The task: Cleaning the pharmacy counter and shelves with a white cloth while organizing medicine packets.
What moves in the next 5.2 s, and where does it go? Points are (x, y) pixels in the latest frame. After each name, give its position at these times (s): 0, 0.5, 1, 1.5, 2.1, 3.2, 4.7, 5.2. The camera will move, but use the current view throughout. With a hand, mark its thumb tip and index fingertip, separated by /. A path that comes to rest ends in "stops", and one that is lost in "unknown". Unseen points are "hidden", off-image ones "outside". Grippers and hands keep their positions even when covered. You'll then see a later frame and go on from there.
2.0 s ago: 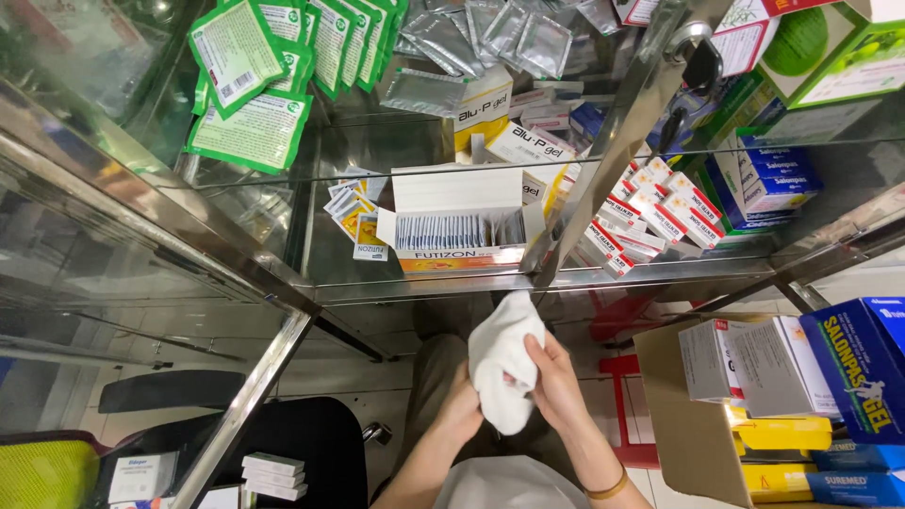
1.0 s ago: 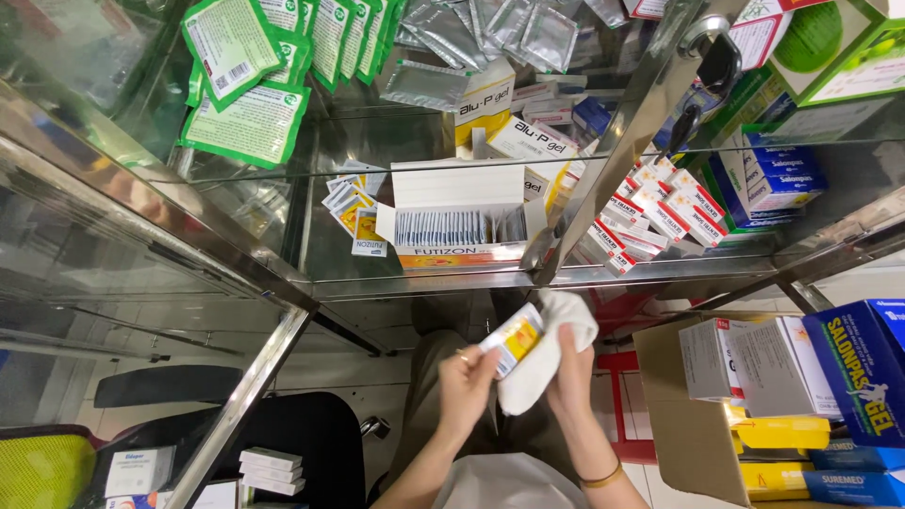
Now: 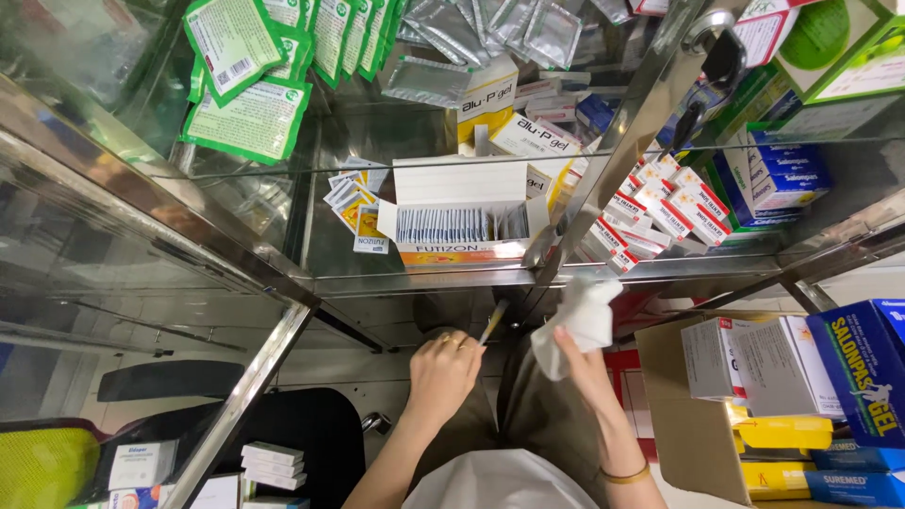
white cloth: (580, 322) (531, 381) (541, 377) (558, 368) (543, 376) (549, 377) (525, 372) (515, 387)
yellow and white Futizon sachet: (492, 324) (504, 335) (517, 347) (473, 270) (482, 214) hidden hidden hidden
yellow and white Futizon sachet: (372, 229) (372, 229) (372, 229) (372, 229) (372, 229) (372, 229) (505, 341) (502, 349)
left hand: (478, 344)/(469, 350) (493, 360)/(496, 353) (500, 346)/(497, 347) (448, 275)/(445, 282) (480, 224)/(474, 234) (414, 209)/(412, 208) (489, 367)/(482, 370) (489, 388)/(493, 384)
right hand: (565, 330)/(561, 318) (513, 380)/(510, 329) (528, 365)/(533, 347) (555, 351)/(558, 335) (543, 365)/(544, 347) (564, 363)/(552, 352) (512, 363)/(506, 349) (513, 388)/(503, 365)

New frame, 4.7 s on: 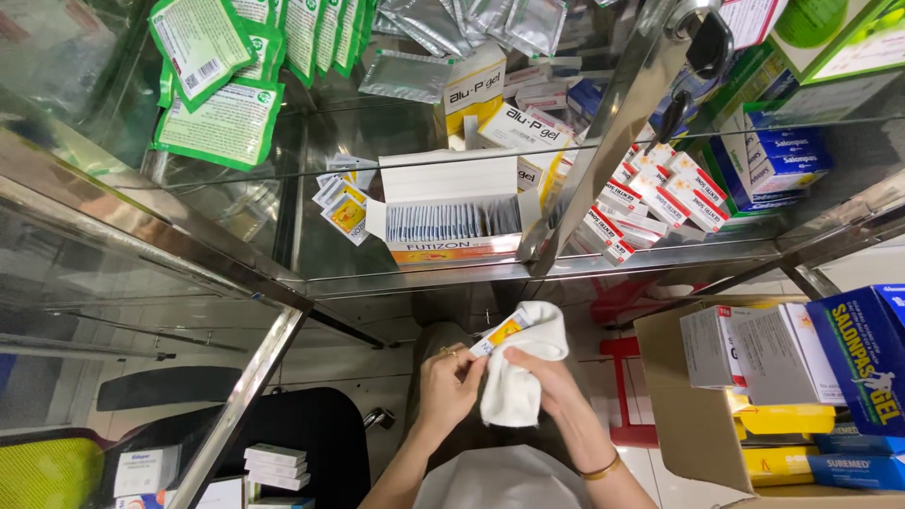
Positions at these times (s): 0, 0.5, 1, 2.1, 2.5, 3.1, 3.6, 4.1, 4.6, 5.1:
white cloth: (523, 363) (513, 378) (532, 355) (550, 361) (574, 385) (554, 384) (536, 371) (517, 369) (519, 360) (542, 394)
yellow and white Futizon sachet: (501, 334) (498, 342) (494, 351) hidden hidden hidden hidden hidden hidden hidden
yellow and white Futizon sachet: (346, 216) (346, 216) (346, 216) (346, 216) (346, 216) (344, 206) (417, 260) (521, 322) (511, 347) (500, 372)
left hand: (486, 359)/(479, 363) (486, 381)/(490, 377) (469, 345)/(463, 348) (484, 216)/(476, 216) (382, 188)/(384, 195) (364, 217)/(334, 232) (409, 289)/(410, 283) (498, 349)/(495, 356) (482, 366)/(481, 367) (485, 366)/(484, 367)
right hand: (509, 355)/(504, 341) (511, 380)/(500, 357) (535, 364)/(536, 372) (548, 369)/(548, 348) (581, 363)/(543, 340) (558, 348)/(517, 332) (549, 351)/(514, 333) (516, 339)/(497, 326) (509, 387)/(533, 289) (519, 376)/(520, 362)

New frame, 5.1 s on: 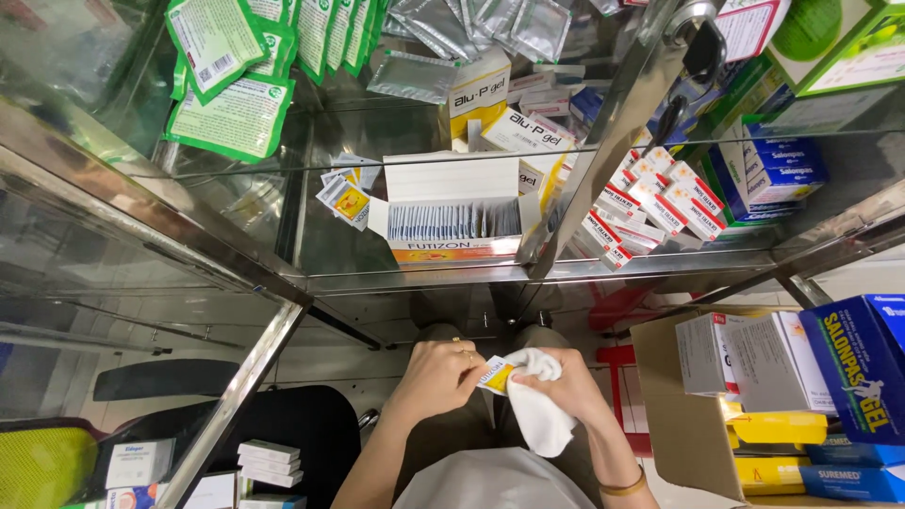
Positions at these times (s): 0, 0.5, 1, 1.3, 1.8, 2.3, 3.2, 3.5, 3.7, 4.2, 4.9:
white cloth: (537, 399) (532, 390) (544, 391) (549, 391) (547, 396) (547, 397) (534, 395) (542, 394) (540, 396) (535, 395) (529, 366)
yellow and white Futizon sachet: (496, 375) (517, 344) (460, 216) (468, 200) hidden hidden hidden hidden hidden hidden hidden
yellow and white Futizon sachet: hidden hidden hidden hidden hidden hidden hidden hidden (357, 185) (348, 166) (446, 312)
yellow and white Futizon sachet: (348, 202) (348, 202) (348, 202) (348, 202) (348, 202) (348, 202) (331, 207) (326, 208) (314, 219) (320, 242) (320, 242)
left hand: (482, 369)/(480, 370) (489, 349)/(483, 351) (447, 228)/(442, 234) (466, 213)/(459, 222) (478, 219)/(466, 221) (473, 227)/(467, 240) (349, 175)/(335, 151) (364, 181)/(355, 169) (373, 209)/(358, 182) (370, 178)/(327, 135) (439, 302)/(430, 295)
right hand: (515, 380)/(516, 366) (524, 359)/(524, 339) (543, 366)/(538, 349) (552, 366)/(547, 351) (549, 369)/(544, 353) (551, 369)/(543, 357) (535, 373)/(538, 354) (542, 371)/(543, 357) (539, 371)/(540, 357) (533, 371)/(538, 360) (547, 356)/(530, 348)

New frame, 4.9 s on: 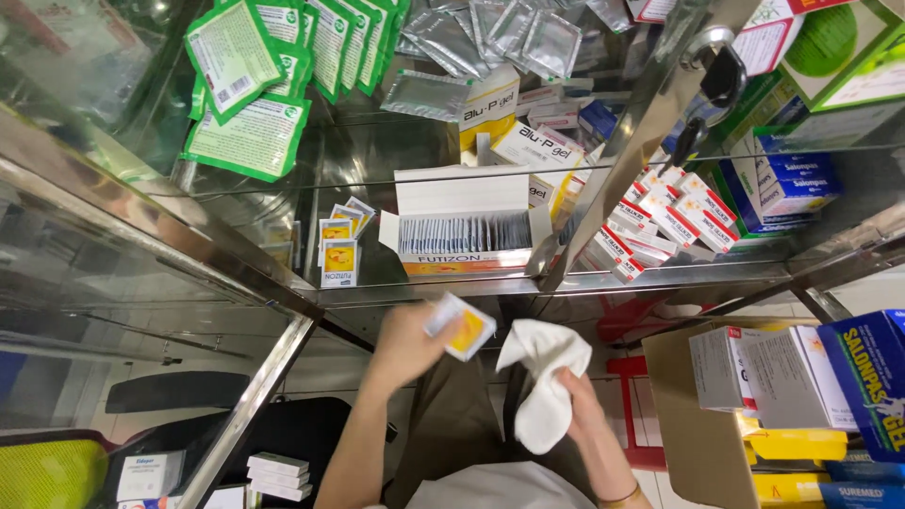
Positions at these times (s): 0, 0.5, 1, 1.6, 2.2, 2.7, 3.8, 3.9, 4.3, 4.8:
white cloth: (544, 379) (544, 407) (545, 393) (559, 390) (558, 389) (567, 394) (586, 402) (578, 402) (599, 415) (536, 384)
yellow and white Futizon sachet: (461, 327) (490, 328) (520, 329) (526, 372) (505, 352) (452, 233) hidden hidden hidden hidden
yellow and white Futizon sachet: (339, 263) (339, 263) (339, 263) (339, 263) (339, 263) (339, 263) (339, 263) (335, 263) (335, 263) (526, 321)
left hand: (454, 316)/(445, 308) (533, 379)/(521, 374) (497, 344)/(503, 344) (510, 385)/(494, 389) (483, 345)/(479, 350) (442, 222)/(432, 239) (344, 251)/(345, 252) (345, 272)/(319, 266) (348, 278)/(310, 265) (500, 345)/(502, 346)
right hand: (563, 369)/(545, 361) (527, 395)/(530, 379) (547, 373)/(547, 350) (552, 371)/(555, 352) (545, 371)/(548, 354) (558, 373)/(562, 357) (607, 370)/(580, 362) (605, 371)/(577, 358) (621, 372)/(597, 366) (565, 364)/(528, 355)

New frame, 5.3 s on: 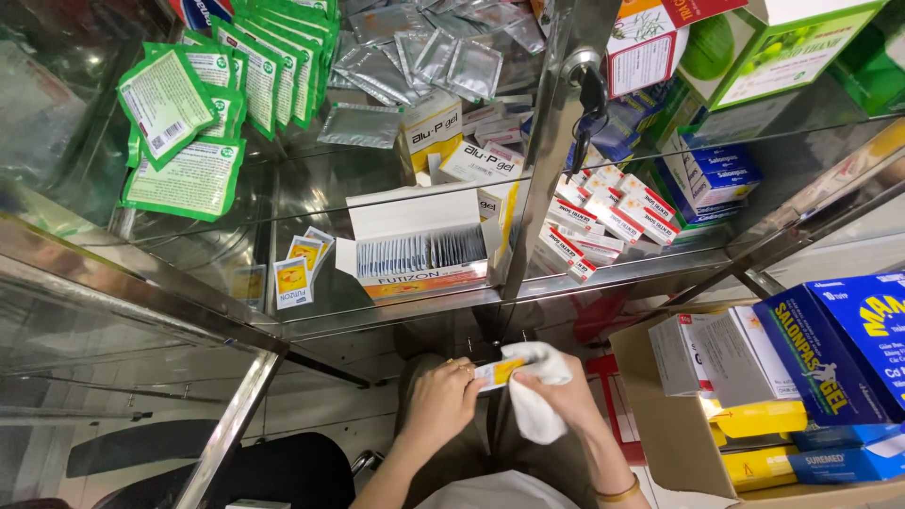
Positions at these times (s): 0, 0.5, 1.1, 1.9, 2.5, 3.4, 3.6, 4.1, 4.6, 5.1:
white cloth: (536, 389) (526, 392) (512, 395) (524, 396) (522, 400) (525, 410) (526, 413) (507, 405) (492, 405) (512, 385)
yellow and white Futizon sachet: (501, 373) (490, 385) (493, 371) (397, 254) hidden hidden hidden hidden hidden hidden
yellow and white Futizon sachet: (293, 281) (293, 281) (293, 281) (293, 281) (293, 281) (289, 283) (303, 283) (317, 288) (470, 357) (464, 411)
left hand: (481, 378)/(474, 377) (476, 378)/(480, 382) (478, 370)/(473, 370) (389, 244)/(387, 250) (420, 254)/(418, 256) (314, 297)/(283, 294) (326, 297)/(271, 288) (322, 304)/(319, 313) (463, 387)/(463, 388) (459, 419)/(451, 418)
right hand: (520, 374)/(520, 352) (504, 391)/(508, 376) (498, 377)/(500, 363) (519, 372)/(523, 358) (517, 377)/(519, 362) (536, 369)/(508, 368) (534, 372)/(507, 368) (521, 376)/(493, 390) (480, 382)/(476, 362) (496, 401)/(499, 384)

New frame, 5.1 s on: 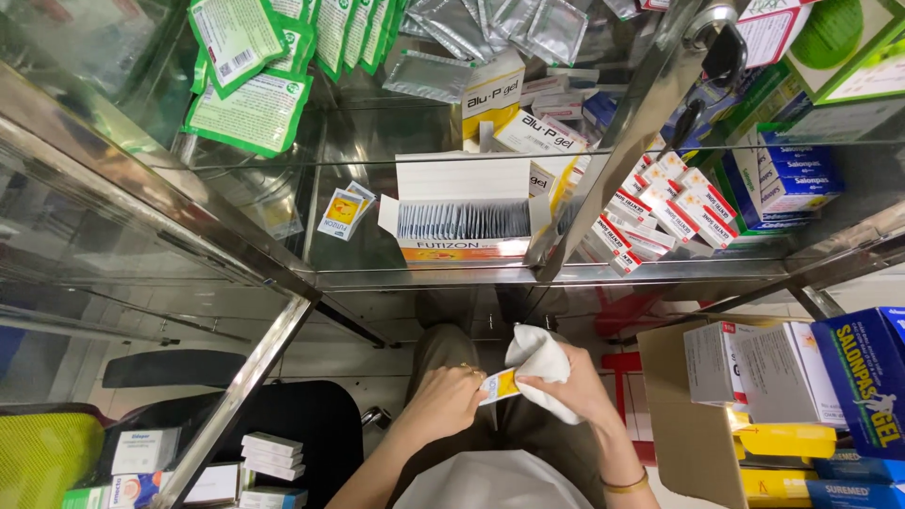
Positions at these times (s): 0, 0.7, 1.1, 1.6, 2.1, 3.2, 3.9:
white cloth: (542, 368) (546, 383) (561, 379) (560, 381) (561, 383) (570, 393) (531, 371)
yellow and white Futizon sachet: (502, 385) (506, 373) (439, 222) hidden hidden hidden hidden
yellow and white Futizon sachet: (341, 213) (341, 213) (341, 213) (341, 213) (341, 213) (348, 209) (506, 312)
left hand: (485, 392)/(477, 390) (485, 366)/(476, 370) (429, 233)/(421, 245) (463, 214)/(453, 224) (466, 219)/(455, 227) (355, 230)/(329, 218) (490, 338)/(494, 338)
right hand: (523, 381)/(527, 364) (523, 389)/(531, 380) (542, 373)/(549, 363) (542, 375)/(548, 365) (542, 376)/(549, 367) (590, 363)/(553, 360) (544, 357)/(519, 347)

